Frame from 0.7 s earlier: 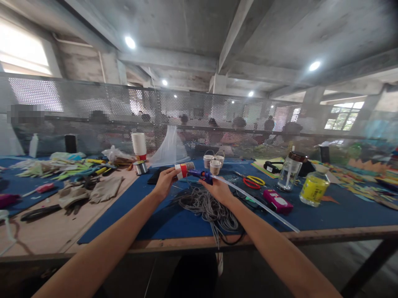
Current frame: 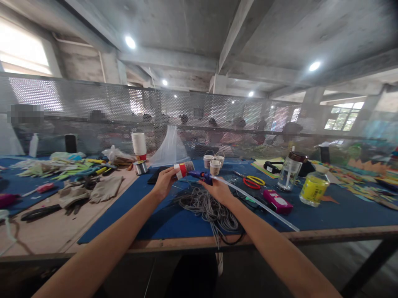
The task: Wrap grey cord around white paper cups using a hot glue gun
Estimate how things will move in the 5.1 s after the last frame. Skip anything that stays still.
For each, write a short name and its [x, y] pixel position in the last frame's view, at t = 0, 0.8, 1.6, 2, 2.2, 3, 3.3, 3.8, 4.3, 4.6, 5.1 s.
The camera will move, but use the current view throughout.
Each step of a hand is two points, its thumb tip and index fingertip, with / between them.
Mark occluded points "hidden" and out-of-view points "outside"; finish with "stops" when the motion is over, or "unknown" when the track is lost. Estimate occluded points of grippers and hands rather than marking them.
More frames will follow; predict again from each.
white and red paper cup wrapped with grey cord: [183, 170] [184, 169] [184, 170] [186, 172] [185, 171] [186, 172] [186, 171] [188, 173] [190, 177] stops
blue hot glue gun: [204, 177] [204, 177] [204, 176] [210, 170] [215, 165] [215, 179] [217, 179] [222, 180] stops
left hand: [181, 169]/[183, 168] [181, 169]/[182, 168] [181, 169]/[183, 168] [182, 170]/[184, 170] [183, 170]/[184, 170] [184, 172]/[185, 169] [184, 171]/[186, 168] [187, 173]/[189, 171] [190, 176]/[192, 173] stops
right hand: [200, 182]/[204, 178] [200, 182]/[204, 178] [200, 182]/[204, 178] [205, 174]/[207, 173] [212, 171]/[211, 171] [219, 178]/[224, 179] [195, 175]/[198, 178] [196, 174]/[196, 175] [194, 173]/[195, 173] [195, 173]/[196, 173] [196, 170]/[197, 172]

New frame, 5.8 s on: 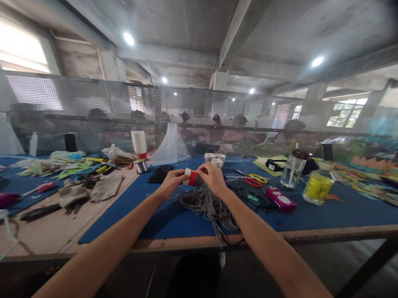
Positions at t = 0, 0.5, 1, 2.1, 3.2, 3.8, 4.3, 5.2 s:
white and red paper cup wrapped with grey cord: [193, 177] [193, 179] [194, 179] [193, 174] [191, 175] [191, 173] [189, 171] [188, 170]
blue hot glue gun: [224, 178] [224, 178] [224, 178] [224, 178] [224, 178] [224, 178] [217, 178] [215, 162]
left hand: [191, 177]/[194, 174] [191, 178]/[193, 176] [191, 179]/[194, 177] [186, 170]/[189, 170] [184, 170]/[188, 171] [185, 170]/[187, 170] stops
right hand: [197, 171]/[198, 171] [196, 171]/[199, 173] [197, 171]/[200, 173] [200, 165]/[201, 173] [198, 169]/[199, 168] [196, 174]/[198, 164] [221, 174]/[226, 176] [217, 167]/[215, 170]

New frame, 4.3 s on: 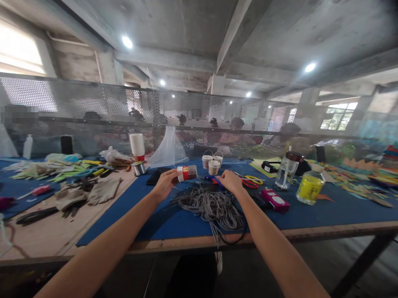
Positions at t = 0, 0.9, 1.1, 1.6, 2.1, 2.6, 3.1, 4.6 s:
blue hot glue gun: [215, 180] [212, 164] [211, 160] [212, 162] [208, 167] [203, 172] stops
right hand: [218, 176]/[223, 178] [214, 169]/[212, 172] [212, 165]/[212, 167] [209, 168]/[210, 166] unknown

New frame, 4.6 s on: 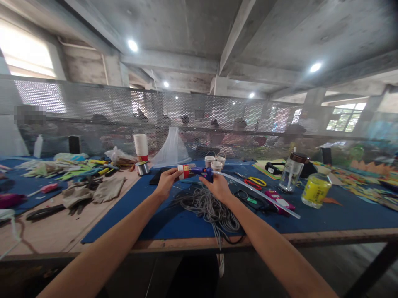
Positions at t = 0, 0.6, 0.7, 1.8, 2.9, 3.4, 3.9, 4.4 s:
blue hot glue gun: [206, 174] [206, 174] [206, 174] [205, 174] [204, 174] [213, 165] [216, 172] [213, 180]
right hand: [201, 178]/[204, 175] [200, 178]/[204, 177] [200, 178]/[204, 177] [200, 179]/[203, 178] [200, 180]/[203, 179] [210, 170]/[210, 171] [216, 173]/[219, 180] [214, 177]/[219, 178]

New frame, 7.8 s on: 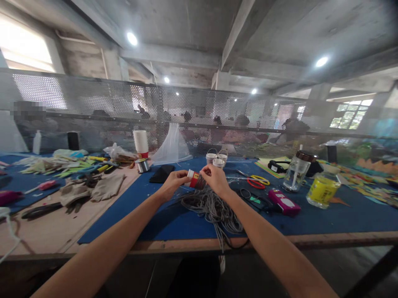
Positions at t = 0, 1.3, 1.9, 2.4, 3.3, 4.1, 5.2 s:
white and red paper cup wrapped with grey cord: [195, 180] [196, 177] [193, 175] [192, 176] [191, 173] [190, 172] [189, 170]
left hand: [193, 179]/[195, 178] [191, 176]/[193, 174] [186, 168]/[191, 170] [186, 169]/[189, 171] [187, 171]/[190, 170] [188, 172]/[189, 170] [186, 172]/[187, 168]
right hand: [202, 172]/[202, 174] [206, 164]/[204, 168] [198, 171]/[201, 172] [197, 174]/[199, 169] [199, 177]/[198, 166] [202, 171]/[203, 173] [217, 180]/[223, 184]

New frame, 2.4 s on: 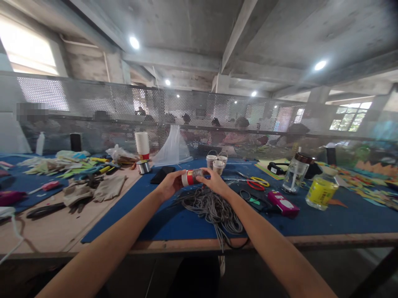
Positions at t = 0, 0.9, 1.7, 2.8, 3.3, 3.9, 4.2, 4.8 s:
blue hot glue gun: hidden hidden hidden [216, 179] [216, 169] [215, 161] [215, 160] [211, 168]
right hand: [198, 175]/[199, 170] [200, 178]/[199, 167] [203, 173]/[203, 174] [217, 182]/[223, 186] [220, 170]/[218, 176] [213, 168]/[215, 169] [213, 168]/[213, 171] [206, 174]/[207, 176]

